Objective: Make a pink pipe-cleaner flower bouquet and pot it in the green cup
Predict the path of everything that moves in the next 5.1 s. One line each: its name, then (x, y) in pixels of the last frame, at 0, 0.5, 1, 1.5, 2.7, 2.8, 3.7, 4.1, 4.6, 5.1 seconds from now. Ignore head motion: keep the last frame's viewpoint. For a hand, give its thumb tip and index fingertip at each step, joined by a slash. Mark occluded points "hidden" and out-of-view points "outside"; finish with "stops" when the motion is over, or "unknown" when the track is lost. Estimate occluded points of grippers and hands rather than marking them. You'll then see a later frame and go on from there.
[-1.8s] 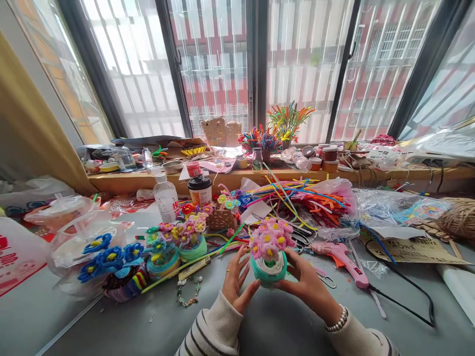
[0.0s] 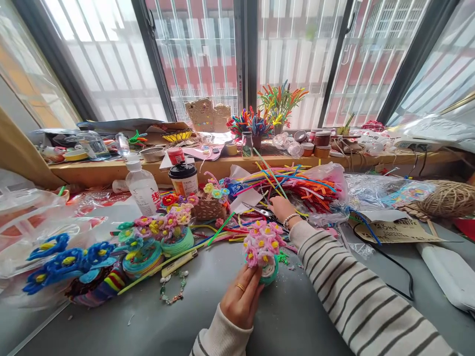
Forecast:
thin translucent pale strip: hidden (270, 186) (256, 152) (268, 116) (286, 264) (286, 265) (284, 265) (292, 264) (318, 253) (343, 283)
left hand: (257, 287)/(261, 270) (257, 292)/(266, 274) (256, 292)/(265, 274) (258, 292)/(265, 274) (253, 277)/(265, 268) (252, 278)/(265, 269) (247, 270)/(260, 272) (247, 276)/(257, 266) (268, 283)/(269, 269) (263, 279)/(262, 267)
right hand: (268, 206)/(268, 201) (269, 192)/(268, 192) (265, 144)/(265, 150) (299, 144)/(292, 148) (290, 267)/(288, 269) (289, 267)/(287, 271) (283, 270)/(281, 273) (292, 266)/(294, 268) (317, 253)/(312, 250) (285, 270)/(275, 257)

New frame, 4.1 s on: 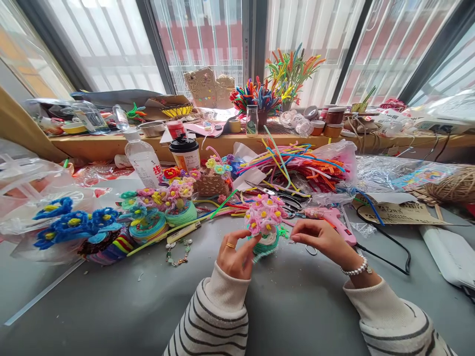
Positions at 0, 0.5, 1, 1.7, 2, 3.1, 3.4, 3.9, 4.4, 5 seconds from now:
thin translucent pale strip: (292, 237) (319, 228) (343, 256) stops
left hand: (247, 246)/(258, 238) (267, 253)/(269, 241) (263, 250)/(263, 239) (263, 250)/(265, 242) (262, 250)/(265, 243) (265, 249)/(265, 241) (264, 249)/(265, 241) (263, 249)/(266, 241) (260, 250)/(261, 240) (263, 256)/(257, 229)
right hand: (293, 239)/(294, 241) (318, 229)/(313, 226) (285, 242)/(276, 230) (273, 257)/(267, 240) (273, 250)/(266, 242) (273, 246)/(268, 241) (272, 247)/(267, 241) (273, 247)/(267, 241) (276, 247)/(273, 240) (275, 250)/(271, 228)

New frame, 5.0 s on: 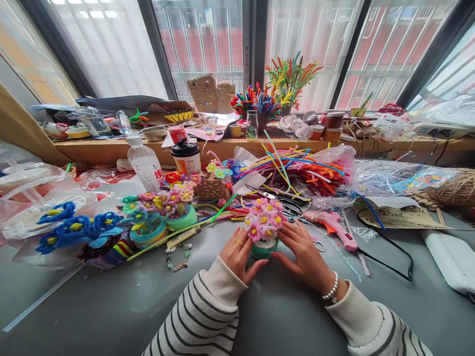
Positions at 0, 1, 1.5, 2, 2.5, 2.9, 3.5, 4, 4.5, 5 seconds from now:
green cup with pink pipe-cleaner flowers: (263, 229) (264, 228) (264, 227) (265, 229) (265, 228) (265, 228) (264, 229) (260, 228) (262, 217) (264, 213)
left hand: (263, 260)/(258, 233) (261, 262)/(260, 237) (256, 258)/(263, 244) (260, 262)/(266, 248) (259, 260)/(267, 246) (262, 259)/(267, 245) (261, 259)/(263, 243) (255, 250)/(249, 229) (256, 241)/(253, 217) (273, 238)/(251, 214)
right hand: (275, 254)/(271, 232) (269, 261)/(266, 236) (272, 260)/(266, 244) (273, 263)/(264, 249) (270, 263)/(263, 250) (273, 256)/(266, 246) (277, 253)/(273, 242) (282, 245)/(277, 227) (274, 246)/(270, 222) (275, 224)/(272, 214)

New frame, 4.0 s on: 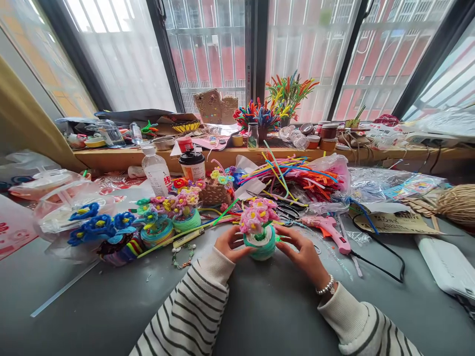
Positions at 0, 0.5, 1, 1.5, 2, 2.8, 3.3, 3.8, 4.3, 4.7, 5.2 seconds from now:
green cup with pink pipe-cleaner flowers: (259, 229) (260, 219) (262, 216) (270, 212) (267, 213) (271, 213) (272, 217) (264, 206) (265, 207) (268, 209) (263, 211)
left hand: (253, 250)/(249, 231) (254, 241)/(252, 220) (270, 239)/(250, 218) (270, 240)/(261, 219) (261, 242)/(265, 225) (266, 245)/(264, 218) (275, 247)/(260, 218) (274, 237)/(244, 210) (272, 236)/(257, 216) (274, 239)/(258, 218) (272, 236)/(254, 220)
right hand: (278, 245)/(274, 229) (271, 245)/(267, 224) (272, 225)/(270, 217) (274, 214)/(270, 214) (287, 210)/(279, 207) (278, 219)/(272, 207) (274, 221)/(269, 211) (266, 231)/(266, 207) (277, 221)/(273, 202) (272, 215)/(268, 206) (266, 214)/(263, 201)

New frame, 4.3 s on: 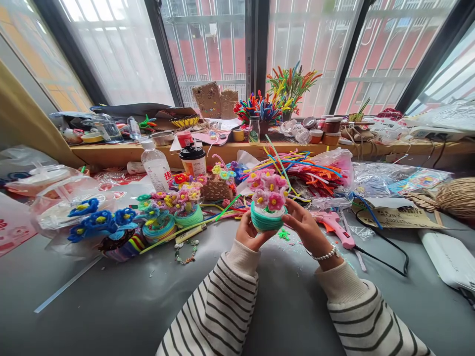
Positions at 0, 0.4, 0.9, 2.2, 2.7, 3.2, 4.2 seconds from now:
green cup with pink pipe-cleaner flowers: (268, 202) (272, 203) (266, 206) (267, 207) (267, 208) (269, 209) (263, 221)
left hand: (276, 231)/(260, 211) (278, 233)/(261, 213) (275, 231)/(257, 215) (274, 231)/(254, 214) (274, 232)/(254, 214) (275, 233)/(257, 214) (267, 245)/(256, 219)
right hand: (281, 216)/(277, 197) (276, 210)/(271, 200) (270, 209)/(266, 196) (267, 208)/(265, 191) (266, 208)/(264, 191) (270, 210)/(266, 198) (269, 226)/(263, 221)

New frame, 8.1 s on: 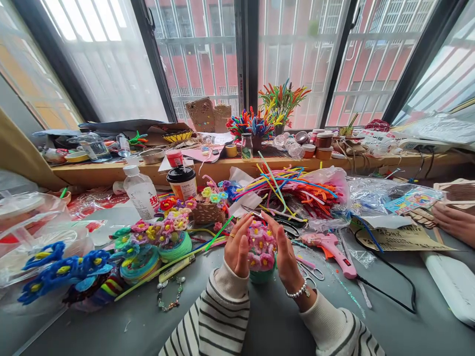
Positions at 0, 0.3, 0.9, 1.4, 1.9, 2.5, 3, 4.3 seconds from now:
green cup with pink pipe-cleaner flowers: (260, 252) (261, 251) (259, 253) (259, 252) (258, 252) (258, 252) (256, 247) (271, 249)
left hand: (244, 239)/(253, 220) (251, 239)/(259, 222) (265, 253)/(260, 225) (262, 249)/(261, 226) (230, 230)/(237, 216) (261, 257)/(255, 233) (255, 246)/(249, 230) (268, 266)/(269, 244)
right hand: (280, 228)/(264, 215) (275, 228)/(259, 218) (268, 241)/(257, 222) (268, 237)/(256, 223) (283, 230)/(270, 215) (267, 257)/(262, 247) (259, 270)/(261, 239) (286, 240)/(280, 235)

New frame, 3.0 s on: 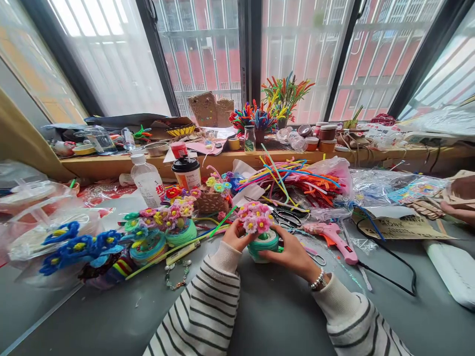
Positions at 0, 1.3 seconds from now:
green cup with pink pipe-cleaner flowers: (259, 231) (274, 232)
left hand: (258, 231)/(252, 218) (270, 249)/(272, 230)
right hand: (262, 253)/(264, 225) (289, 225)/(283, 220)

